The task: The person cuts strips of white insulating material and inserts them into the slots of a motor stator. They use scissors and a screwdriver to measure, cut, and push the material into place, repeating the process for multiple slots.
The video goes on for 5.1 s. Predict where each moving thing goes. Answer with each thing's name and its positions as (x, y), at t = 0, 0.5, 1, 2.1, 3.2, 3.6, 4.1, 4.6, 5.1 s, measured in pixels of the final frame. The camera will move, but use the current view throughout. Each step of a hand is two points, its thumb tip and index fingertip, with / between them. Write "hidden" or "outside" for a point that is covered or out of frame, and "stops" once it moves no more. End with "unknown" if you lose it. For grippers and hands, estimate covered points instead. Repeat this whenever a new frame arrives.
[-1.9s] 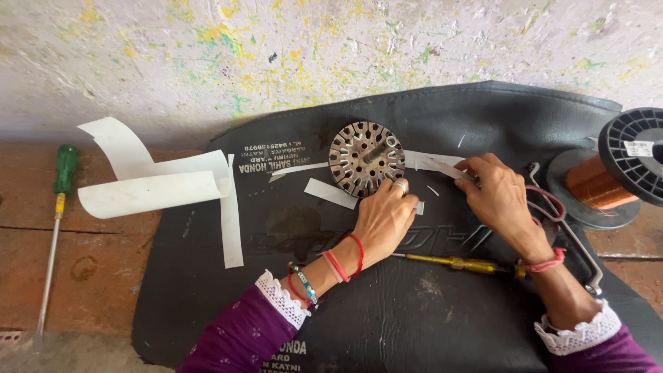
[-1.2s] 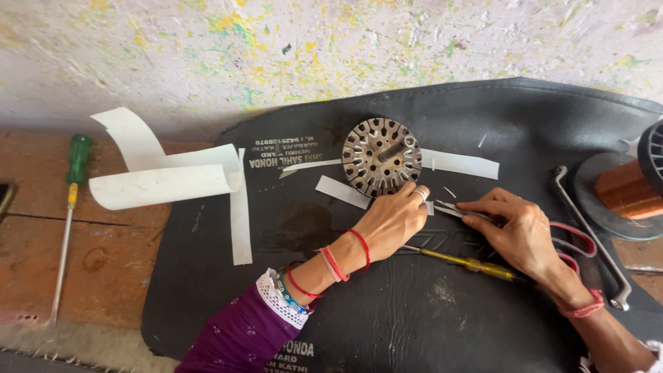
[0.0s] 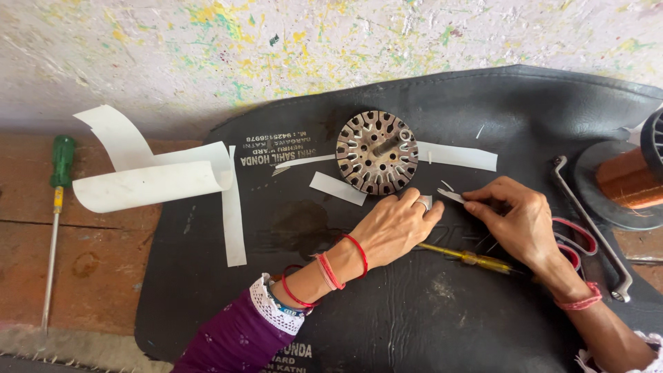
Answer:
thin metal blade: (454, 197) (449, 201) hidden (446, 191) (451, 192) (449, 197) (439, 208) stops
left hand: (420, 222)/(432, 202) (411, 212)/(432, 200) (421, 209)/(433, 185) (434, 211)/(433, 212) (426, 207)/(428, 198) (417, 211)/(417, 197) (416, 216)/(408, 217) stops
right hand: (467, 205)/(467, 193) (461, 202)/(462, 191) (436, 207)/(437, 190) (448, 206)/(441, 204) (460, 195)/(457, 190) (460, 204)/(461, 192) (450, 214)/(449, 203) stops

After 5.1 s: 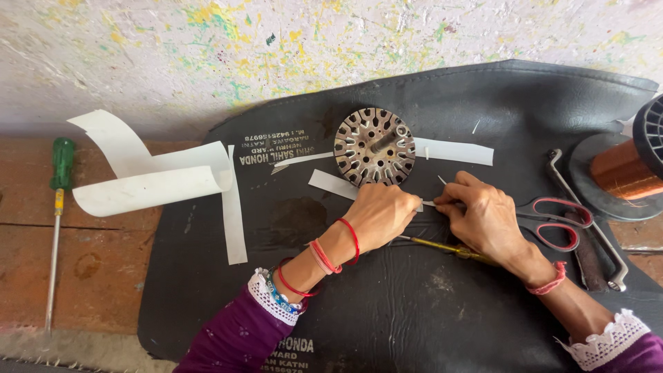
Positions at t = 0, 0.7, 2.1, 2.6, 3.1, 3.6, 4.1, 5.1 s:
thin metal blade: (431, 204) (431, 204) (425, 199) (428, 205) (431, 206) (426, 199) (430, 208) (443, 194)
right hand: (443, 205)/(442, 201) (443, 207)/(442, 201) (440, 201)/(441, 199) (442, 208)/(440, 203) (441, 210)/(440, 203) (440, 201)/(440, 198) (444, 210)/(443, 204) (454, 198)/(455, 191)

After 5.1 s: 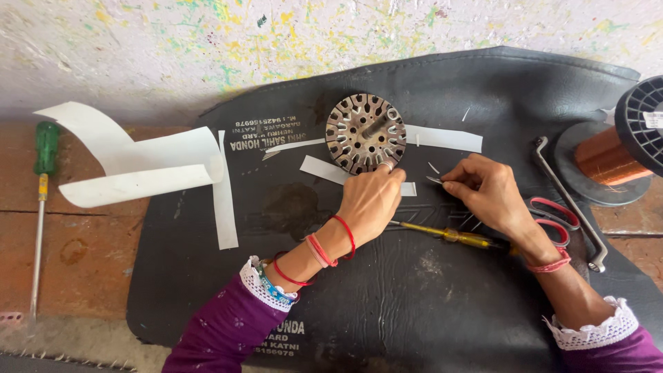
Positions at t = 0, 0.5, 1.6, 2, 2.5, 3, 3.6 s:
small white insulation piece: (408, 190) (408, 203) (403, 189) (403, 187) (403, 189) (400, 190) (402, 182)
thin metal blade: (436, 181) (436, 182) (413, 185) (413, 197) (413, 194) (435, 165) (424, 160)
left hand: (400, 189)/(393, 187) (397, 201)/(412, 197) (403, 198)/(387, 199) (401, 195)/(386, 199) (403, 197)/(387, 199) (400, 190)/(392, 189) (392, 175)/(393, 171)
right hand: (447, 185)/(448, 178) (447, 186)/(448, 179) (429, 188)/(428, 184) (428, 202)/(426, 196) (429, 197)/(426, 190) (443, 168)/(442, 160) (412, 191)/(412, 175)

